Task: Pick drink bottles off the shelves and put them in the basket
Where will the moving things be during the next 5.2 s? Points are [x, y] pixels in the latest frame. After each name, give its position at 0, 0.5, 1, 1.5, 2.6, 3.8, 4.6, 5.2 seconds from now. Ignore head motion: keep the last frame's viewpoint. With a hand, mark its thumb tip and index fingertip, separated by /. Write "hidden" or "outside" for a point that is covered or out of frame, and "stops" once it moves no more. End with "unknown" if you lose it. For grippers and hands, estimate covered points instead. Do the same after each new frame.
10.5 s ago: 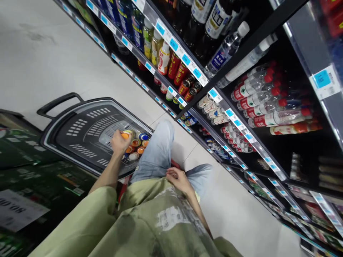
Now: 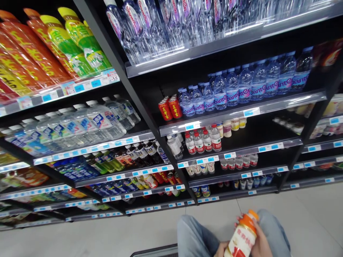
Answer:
orange and white drink bottle: [242, 237] [243, 242] [246, 239] [245, 244] [245, 244] [225, 240] outside outside
right hand: [251, 218]/[245, 217] [253, 209]/[249, 211] [257, 211]/[254, 212] [258, 213]/[254, 214] [255, 209]/[257, 216] [232, 241]/[230, 215] outside/[215, 254] outside

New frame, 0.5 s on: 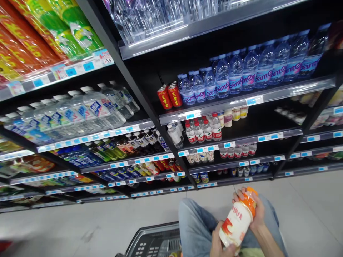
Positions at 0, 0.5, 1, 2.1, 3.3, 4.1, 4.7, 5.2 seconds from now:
orange and white drink bottle: [238, 219] [240, 217] [240, 220] [239, 221] [222, 217] [217, 239] [203, 245] [202, 254]
left hand: [235, 247]/[231, 225] [234, 240]/[227, 218] [238, 245]/[226, 221] [226, 237]/[231, 226] [213, 230]/[218, 227] [212, 227]/[212, 233] [192, 238]/[192, 239] outside/[188, 256]
right hand: [248, 192]/[245, 193] [252, 194]/[249, 195] [254, 196]/[249, 196] [251, 192]/[252, 198] [228, 218]/[227, 197] [221, 256]/[212, 228] outside/[209, 242] outside/[205, 243]

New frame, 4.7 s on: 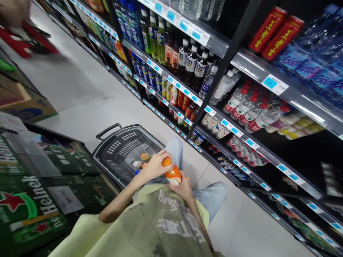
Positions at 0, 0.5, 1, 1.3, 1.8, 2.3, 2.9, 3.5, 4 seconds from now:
orange and white drink bottle: [172, 172] [168, 175] [137, 151] [137, 149] [150, 149] stops
left hand: [172, 164]/[171, 163] [162, 171]/[162, 168] [136, 153]/[135, 150] [137, 148]/[135, 146] [153, 149]/[150, 148] unknown
right hand: [169, 186]/[175, 173] [166, 186]/[172, 172] [158, 188]/[156, 178] [159, 185]/[156, 179] [160, 182]/[156, 177] [160, 183]/[157, 181] [160, 186]/[157, 184] [161, 191]/[158, 187] [160, 184]/[157, 183]

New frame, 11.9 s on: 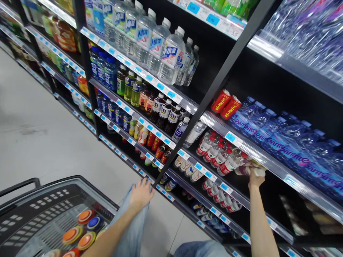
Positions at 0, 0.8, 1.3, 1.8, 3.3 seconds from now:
purple and white drink bottle: [250, 169] outside outside outside [173, 254]
left hand: [151, 188]/[151, 181] [159, 230]/[164, 221] outside outside/[166, 249] outside/[164, 254]
right hand: [250, 165]/[256, 167] [225, 254]/[218, 256] [188, 238]/[186, 244] [190, 234]/[185, 242] [195, 237]/[187, 244]

